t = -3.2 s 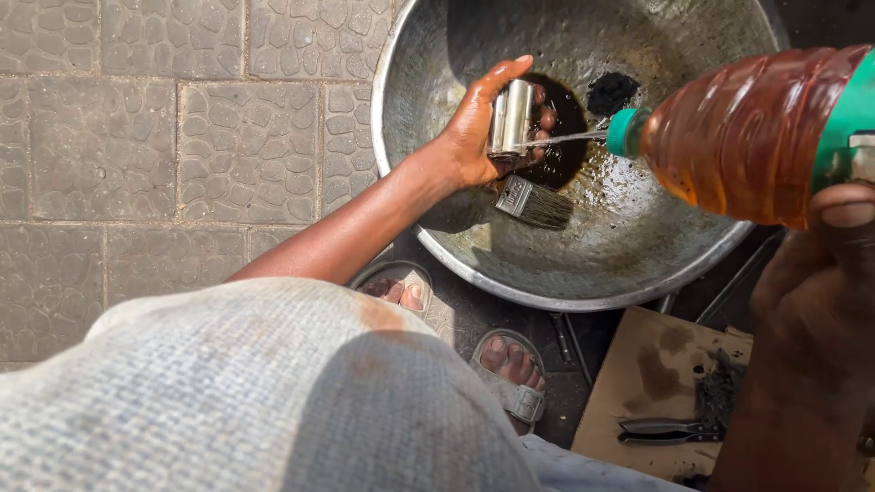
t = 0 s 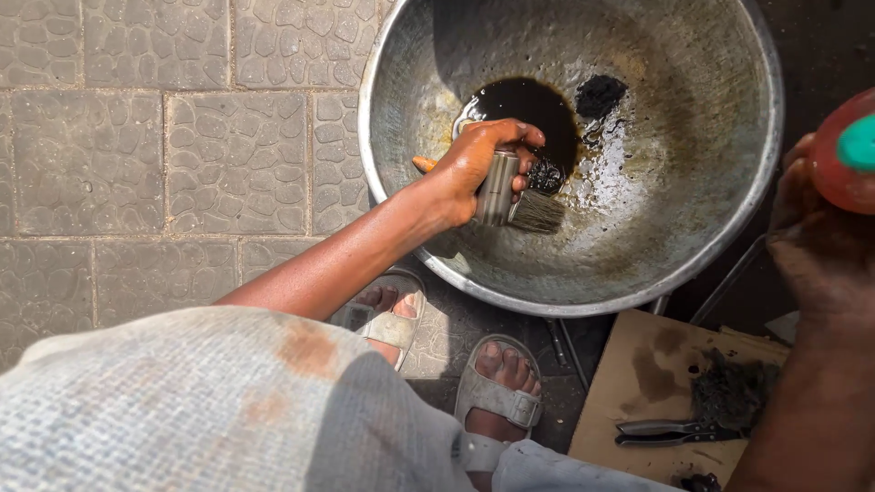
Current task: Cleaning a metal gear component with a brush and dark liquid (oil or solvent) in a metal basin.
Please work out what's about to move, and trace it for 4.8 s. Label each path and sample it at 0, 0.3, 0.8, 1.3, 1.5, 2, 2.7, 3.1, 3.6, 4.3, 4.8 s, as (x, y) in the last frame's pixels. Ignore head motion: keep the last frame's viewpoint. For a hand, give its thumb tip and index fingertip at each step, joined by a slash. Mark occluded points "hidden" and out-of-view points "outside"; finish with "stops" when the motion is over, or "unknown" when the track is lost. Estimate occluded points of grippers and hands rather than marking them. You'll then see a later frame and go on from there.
plastic bottle with green label and cap: (845, 157) (837, 147) (825, 132) stops
splined metal sleeve: (496, 187) (494, 177) (503, 186) (496, 153) (523, 153) (617, 201) outside outside hidden hidden hidden
small metal gear with grooved collar: hidden hidden hidden hidden hidden (509, 152) (509, 152) (509, 152) (509, 152) (485, 148) (489, 146)
paintbrush with orange handle: (517, 208) (517, 208) (517, 208) (517, 208) (517, 208) (517, 208) (517, 208) (517, 208) (517, 208) (593, 222) (629, 148)
left hand: (524, 119)/(540, 143) (508, 94)/(551, 130) (520, 91)/(574, 137) (495, 97)/(505, 96) (521, 102)/(533, 98) (574, 115)/(579, 114) (428, 83)/(439, 87) (434, 103)/(442, 102) (477, 188)/(503, 141) (486, 177)/(495, 134) (487, 93)/(526, 119)

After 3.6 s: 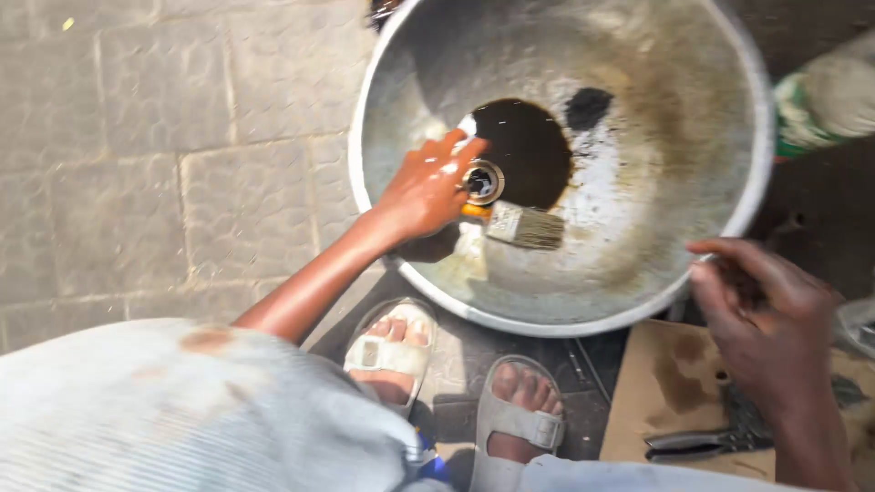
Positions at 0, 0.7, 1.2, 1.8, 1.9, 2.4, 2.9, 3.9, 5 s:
small metal gear with grooved collar: (481, 182) (467, 155) (466, 158) (471, 169) (464, 160) (472, 172) (473, 171) (458, 164) (460, 177)
paintbrush with orange handle: (500, 220) (586, 212) (609, 135) (576, 178) (558, 195) (552, 186) (553, 174) (587, 186) (550, 179)
left hand: (466, 195)/(484, 145) (473, 183)/(475, 140) (456, 107)/(500, 125) (465, 106)/(497, 120) (460, 109)/(494, 122) (469, 114)/(502, 139) (464, 122)/(492, 133) (449, 117)/(479, 128) (455, 122)/(473, 129)
right hand: (700, 271)/(703, 249) (570, 240)/(568, 190) (563, 156)/(550, 140) (504, 170)/(491, 142) (502, 180)/(487, 156) (498, 164)/(488, 146) (492, 162)/(481, 142) (541, 184)/(531, 164) (505, 177)/(496, 156)

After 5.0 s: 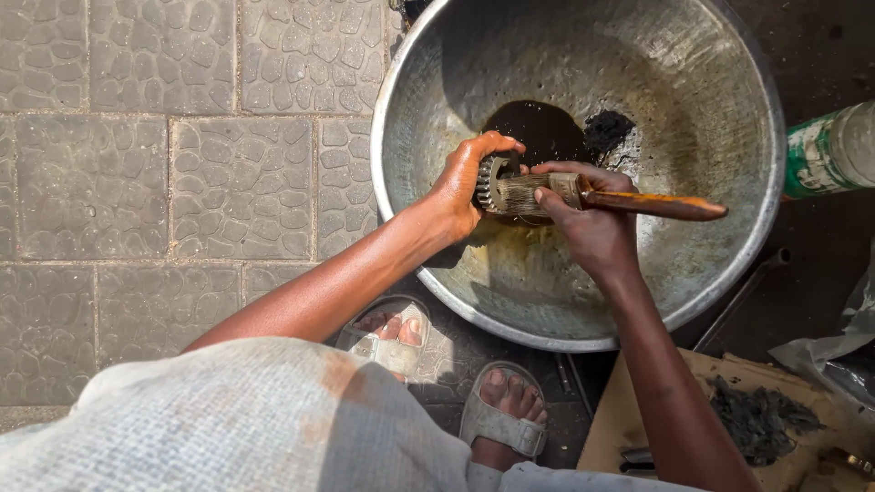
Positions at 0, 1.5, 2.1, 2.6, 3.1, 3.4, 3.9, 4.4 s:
small metal gear with grooved collar: (498, 183) (495, 165) (487, 168) (493, 154) (495, 163) (495, 171) stops
paintbrush with orange handle: (588, 198) (610, 179) (557, 239) (561, 235) (589, 183) (598, 176) (574, 190) (593, 188)
left hand: (503, 130)/(517, 140) (497, 117)/(514, 135) (494, 115)/(519, 138) (490, 109)/(517, 130) (501, 114)/(510, 145) (502, 120)/(523, 163) (511, 128)/(524, 146) (519, 120)/(524, 145)
right hand: (547, 190)/(541, 168) (556, 159)/(552, 134) (519, 205)/(515, 186) (531, 226)/(527, 206) (543, 198)/(536, 180) (548, 171)/(545, 153) (539, 183)/(545, 168) (535, 181)/(555, 177)

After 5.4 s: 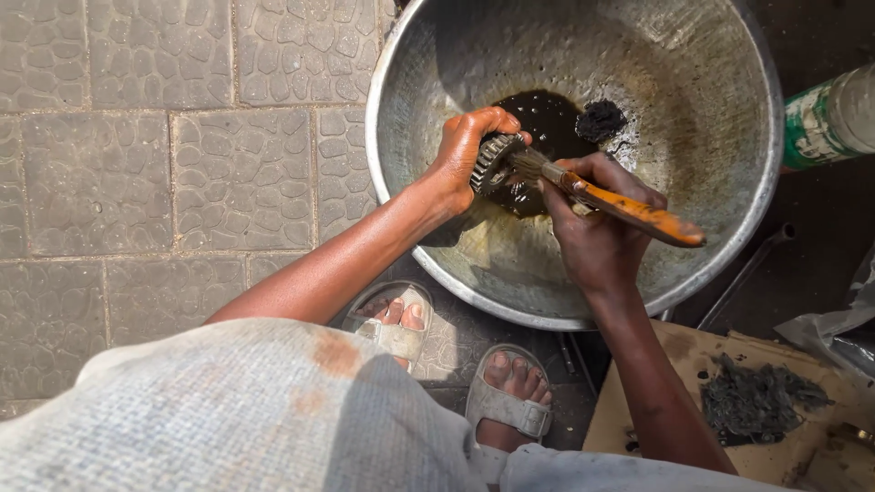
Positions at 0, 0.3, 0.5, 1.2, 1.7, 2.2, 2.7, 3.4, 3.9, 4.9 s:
small metal gear with grooved collar: (495, 163) (498, 156) (496, 165) (496, 186) (497, 174) (504, 189) (502, 189) (510, 167) (503, 166) (514, 138)
paintbrush with orange handle: (581, 189) (558, 200) (592, 182) (559, 185) (576, 186) (639, 168) (605, 151) (626, 162) (571, 183) (604, 167)
left hand: (498, 117)/(511, 125) (504, 116)/(521, 135) (502, 129)/(517, 137) (518, 125)/(525, 173) (506, 124)/(509, 183) (511, 140)/(525, 196) (513, 133)/(534, 176) (508, 122)/(526, 152) (500, 128)/(521, 147) (504, 107)/(522, 111)
right hand: (532, 181)/(548, 179) (527, 186)/(538, 182) (548, 181)/(557, 176) (538, 188)/(551, 175) (540, 189)/(549, 173) (556, 176)/(575, 161) (551, 174)/(602, 136) (567, 170)/(557, 136) (534, 184)/(525, 161) (570, 177)/(563, 172)

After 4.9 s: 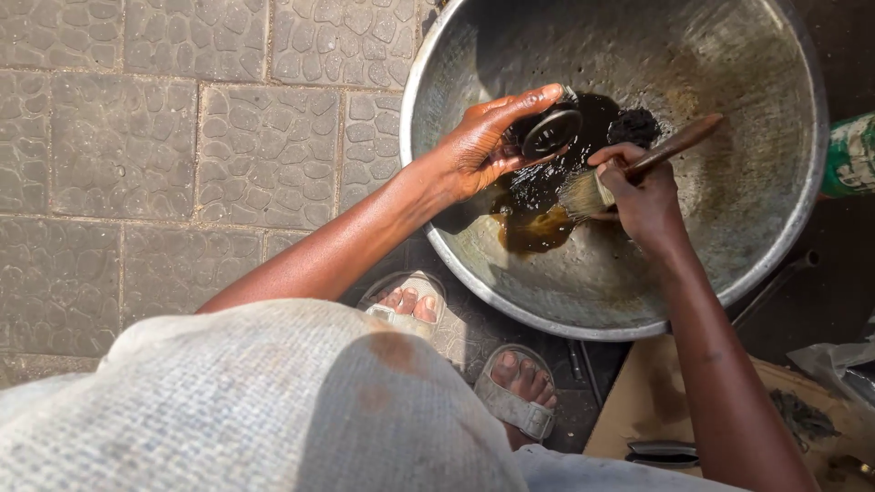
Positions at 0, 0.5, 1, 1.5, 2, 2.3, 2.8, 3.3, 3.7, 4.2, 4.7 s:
small metal gear with grooved collar: (545, 131) (519, 132) (530, 130) (518, 155) (512, 140) (509, 144) (515, 158) (500, 169) (501, 160) (500, 154) (504, 148)
paintbrush with orange handle: (632, 169) (592, 193) (652, 168) (614, 179) (594, 190) (574, 196) (657, 173) (596, 185) (608, 192) (617, 196) (581, 177)
left hand: (541, 98)/(555, 104) (526, 88)/(556, 96) (525, 96)/(542, 108) (535, 108)/(535, 116) (527, 99)/(537, 102) (520, 97)/(534, 104) (523, 116)/(532, 127) (507, 121)/(519, 138) (507, 117)/(521, 131) (510, 115)/(523, 121) (512, 110)/(516, 112)
right hand: (595, 177)/(588, 171) (563, 168)/(572, 144) (596, 150)/(600, 127) (578, 157)/(578, 138) (568, 172)/(567, 151) (569, 178)/(563, 163) (580, 164)/(577, 147) (571, 158)/(562, 144) (572, 159)/(566, 141) (577, 174)/(571, 161) (568, 196)/(566, 183)

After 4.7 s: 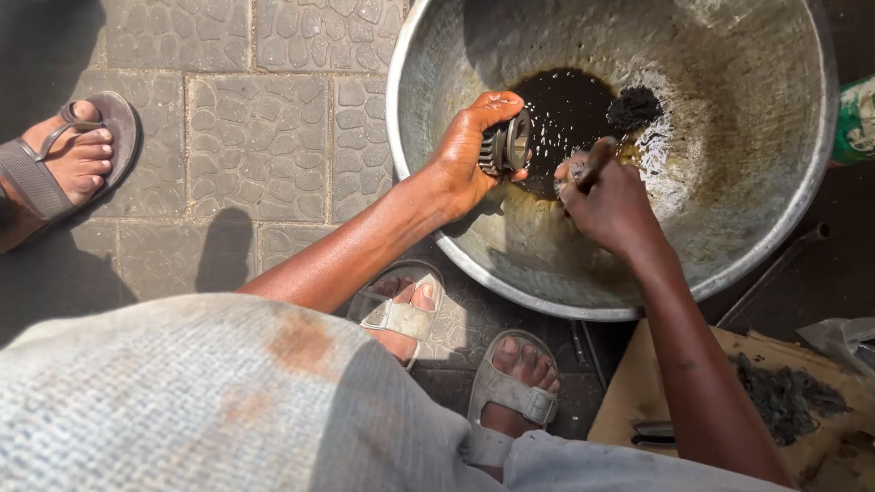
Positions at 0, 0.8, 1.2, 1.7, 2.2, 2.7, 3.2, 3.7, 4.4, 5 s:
small metal gear with grooved collar: (505, 144) (497, 147) (499, 143) (501, 138) (500, 132) (501, 119) (505, 119) (521, 116) (506, 125) (501, 131)
paintbrush with orange handle: (588, 169) (637, 171) (597, 190) (584, 178) (613, 195) (552, 204) (626, 180) (643, 177) (592, 208) (626, 184)
left hand: (511, 104)/(516, 106) (509, 109)/(508, 109) (495, 94)/(498, 95) (501, 96)/(501, 92) (514, 105)/(508, 86) (514, 91)/(513, 69) (516, 105)/(508, 92) (523, 84)/(530, 104) (499, 63)/(526, 130) (479, 81)/(520, 129)
right hand: (576, 190)/(573, 176) (558, 149)/(569, 124) (547, 162)/(554, 145) (573, 194)/(571, 174) (563, 172)/(563, 146) (533, 192)/(533, 170) (581, 186)/(589, 182) (580, 151)/(586, 122) (564, 157)/(571, 132) (592, 174)/(597, 152)

